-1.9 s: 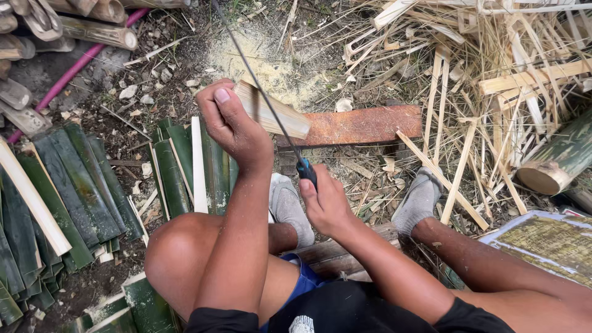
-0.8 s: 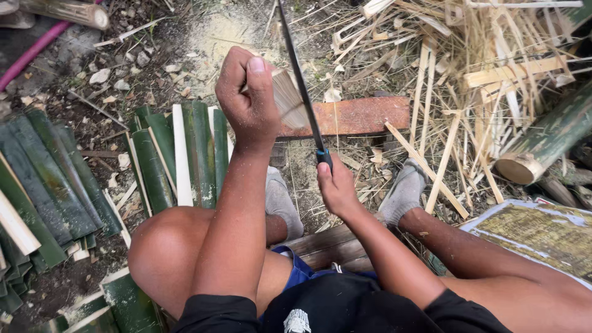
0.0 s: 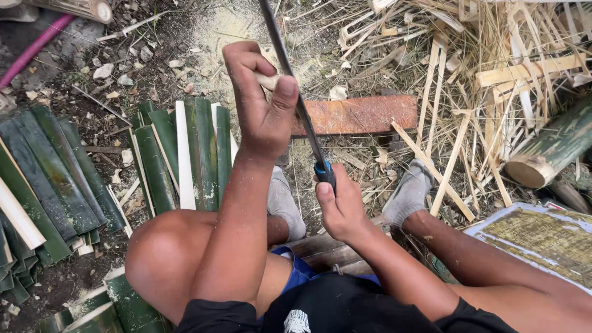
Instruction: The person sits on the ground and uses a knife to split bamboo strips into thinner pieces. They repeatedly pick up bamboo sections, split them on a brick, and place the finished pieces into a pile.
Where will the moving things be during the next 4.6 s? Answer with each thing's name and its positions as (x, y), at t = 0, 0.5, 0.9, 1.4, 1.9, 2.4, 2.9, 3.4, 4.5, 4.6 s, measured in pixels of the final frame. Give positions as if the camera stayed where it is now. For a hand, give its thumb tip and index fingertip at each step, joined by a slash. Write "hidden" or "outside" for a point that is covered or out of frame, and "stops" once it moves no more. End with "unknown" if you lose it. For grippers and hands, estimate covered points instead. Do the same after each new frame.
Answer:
long knife with black and blue handle: (296, 97) (307, 107) (308, 110) (369, 130) (415, 159) (308, 133) (316, 128) (309, 106) (303, 99) (287, 89)
green bamboo slat with pale inner face: (270, 83) (267, 87) (252, 86) (299, 102) (324, 96) (267, 128) (267, 129) (282, 127) (245, 106) (241, 108)
left hand: (289, 87)/(270, 77) (291, 77)/(259, 74) (270, 63)/(239, 71) (229, 96)/(230, 80) (330, 96)/(342, 99) (234, 112)/(236, 106) (236, 117)/(239, 113) (257, 112)/(266, 109) (271, 103)/(237, 102) (272, 99)/(235, 103)
right hand: (325, 186)/(325, 183) (324, 168)/(327, 174) (315, 155)/(320, 162) (365, 160)/(366, 169) (412, 177)/(413, 180) (333, 190)/(333, 194) (329, 168)/(332, 172) (337, 177)/(337, 186) (329, 171)/(330, 176) (323, 178)/(323, 180)

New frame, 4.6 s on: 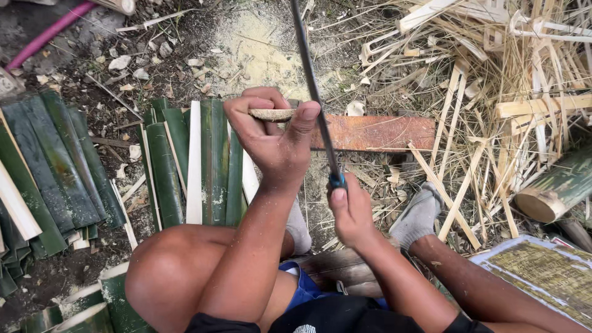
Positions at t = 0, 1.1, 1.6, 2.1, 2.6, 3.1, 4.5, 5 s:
long knife with black and blue handle: (314, 97) (346, 160) (232, 159) (237, 170) (241, 151) (264, 141) (412, 223) (431, 207)
green bamboo slat with pale inner face: (278, 117) (332, 63) (190, 166) hidden hidden hidden hidden hidden
second green bamboo slat with pale inner face: (164, 174) (164, 174) (164, 174) (164, 174) (175, 183) (135, 168) (390, 222) (408, 233)
left hand: (313, 113)/(270, 110) (334, 106)/(306, 80) (204, 211)/(173, 199) outside (210, 217)/(184, 208) (181, 215)/(162, 208) (396, 251)/(408, 233) (408, 257)/(427, 240)
right hand: (341, 192)/(338, 193) (353, 187)/(354, 199) (278, 191)/(286, 183) (281, 196)/(289, 188) (300, 194)/(308, 186) (309, 187)/(317, 181) (413, 317)/(430, 298) (430, 318)/(446, 300)

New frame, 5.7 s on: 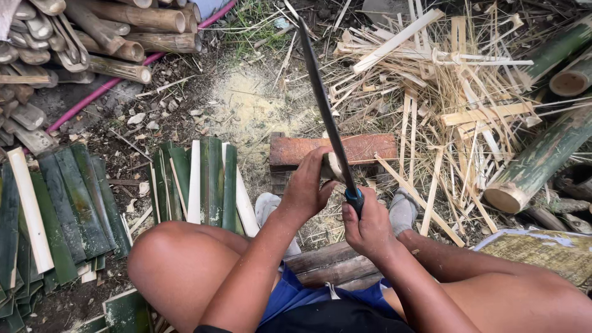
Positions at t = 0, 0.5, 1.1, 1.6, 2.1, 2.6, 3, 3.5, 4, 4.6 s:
long knife with black and blue handle: (326, 113) (325, 126) (331, 149) (299, 136) (283, 147) (287, 135) (283, 131) (261, 134) (292, 166) (290, 168)
second green bamboo slat with pale inner face: (331, 165) (332, 172) (313, 154) (314, 155) (305, 148) (282, 131) (284, 142) (277, 153) (267, 97) (274, 97)
thin pale forked bamboo strip: hidden hidden hidden (328, 122) (322, 107) (324, 119) (321, 104) (331, 91) (339, 79) (341, 81)
left hand: (335, 184)/(327, 148) (337, 188)/(332, 152) (286, 80)/(283, 53) (296, 70)/(287, 61) (267, 90)/(265, 90) (271, 118)/(279, 103) (265, 117)/(250, 92) (250, 112)/(232, 90) (255, 81)/(264, 84) (262, 74)/(271, 77)
right hand: (348, 208)/(356, 192) (350, 214)/(359, 202) (357, 198)/(361, 186) (344, 191)/(348, 185) (318, 181)/(324, 174) (294, 183)/(302, 186) (290, 176)/(296, 176) (281, 183)/(289, 183) (292, 179)/(294, 189) (292, 183)/(299, 184)

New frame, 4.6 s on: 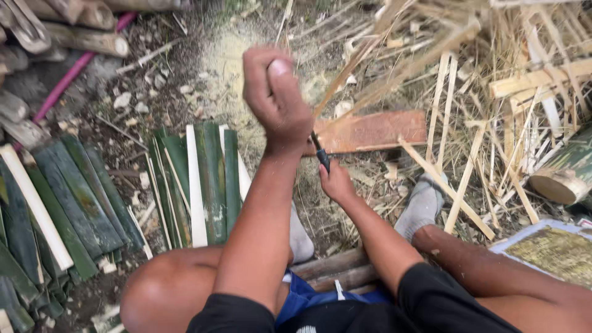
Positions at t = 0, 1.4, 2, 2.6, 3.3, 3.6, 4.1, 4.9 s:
long knife with black and blue handle: (316, 143) (326, 66) (349, 73) (362, 76) (317, 141) (370, 120) (274, 128) (283, 109)
second green bamboo slat with pale inner face: (291, 88) (312, 71) (323, 65) (311, 73) (305, 69) (280, 114) (250, 142) (257, 134)
thin pale forked bamboo strip: (388, 65) (418, 43) (421, 39) (418, 38) (399, 49) (469, 80) stops
left hand: (272, 58)/(286, 59) (318, 59)/(321, 63) (333, 54)/(334, 56) (321, 59)/(322, 64) (317, 58)/(318, 64) (223, 69)/(226, 48) (185, 122)/(198, 125) (211, 103)/(224, 115)
right hand: (320, 161)/(327, 160) (335, 147)/(333, 153) (342, 144)/(336, 150) (341, 148)/(335, 152) (325, 162)/(332, 166) (357, 158)/(362, 166) (308, 197)/(315, 188) (316, 195)/(325, 189)

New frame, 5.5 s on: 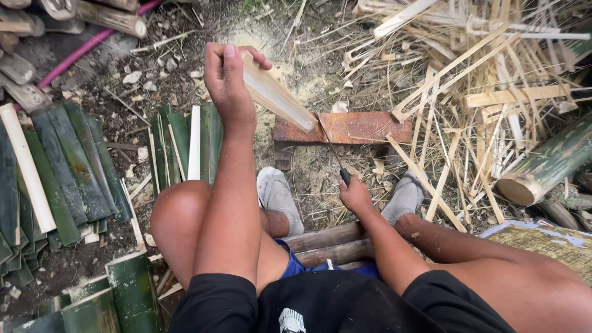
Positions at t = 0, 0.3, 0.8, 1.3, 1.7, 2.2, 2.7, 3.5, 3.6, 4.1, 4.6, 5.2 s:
long knife with black and blue handle: (331, 146) (299, 100) (320, 140) (312, 108) (358, 144) (394, 126) (291, 92) (306, 88) (322, 105) (298, 89) (322, 139) (322, 116)
second green bamboo slat with pale inner face: (276, 95) (288, 91) (286, 97) (283, 86) (294, 156) (313, 74) (283, 102) (281, 92) (283, 93) (266, 70) (271, 95) (282, 95)
left hand: (233, 44)/(241, 52) (280, 61)/(267, 51) (270, 60)/(261, 61) (265, 45)/(246, 52) (277, 108)/(283, 111) (327, 91)/(333, 87) (241, 73)/(249, 75) (255, 58)/(263, 70) (255, 59)/(266, 68) (280, 69)/(264, 57) (254, 64)/(240, 59) (262, 54)/(238, 59)
right hand: (337, 176)/(347, 178) (320, 168)/(326, 167) (325, 170)/(335, 173) (319, 157)/(328, 160) (358, 170)/(364, 177) (382, 168)/(386, 174) (313, 166)/(321, 161) (321, 157)/(328, 158) (328, 156)/(335, 160) (312, 160)/(318, 159) (324, 166)/(334, 168) (327, 159)/(335, 163)

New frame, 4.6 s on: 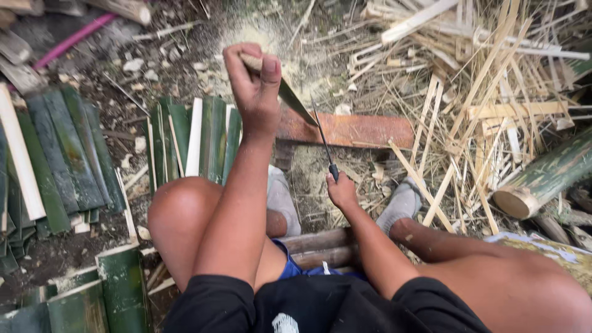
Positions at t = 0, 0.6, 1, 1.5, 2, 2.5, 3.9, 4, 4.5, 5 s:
long knife with black and blue handle: (325, 142) (325, 119) (326, 133) (260, 128) (217, 145) (233, 135) (308, 107) (333, 108) (350, 140) (351, 142)
second green bamboo slat with pale inner face: (285, 91) (296, 92) (281, 56) (170, 106) (97, 173) (27, 180) stops
third green bamboo slat with pale inner face: hidden hidden hidden hidden (146, 181) (146, 181) (231, 98) (270, 83) (339, 164) (342, 166)
left hand: (274, 58)/(259, 52) (282, 48)/(256, 52) (308, 74)/(280, 70) (221, 57)/(193, 31) (114, 207)/(80, 199) (151, 201)/(136, 196) (229, 53)/(223, 50) (283, 82)/(272, 57) (340, 172)/(340, 142) (343, 176)/(344, 144)
right hand: (325, 168)/(334, 171) (327, 162)/(335, 166) (331, 168)/(334, 176) (280, 158)/(289, 158) (270, 179)/(279, 176) (276, 178)/(285, 174) (322, 161)/(333, 155) (339, 163)/(351, 153) (357, 225)/(369, 202) (366, 234)/(375, 214)

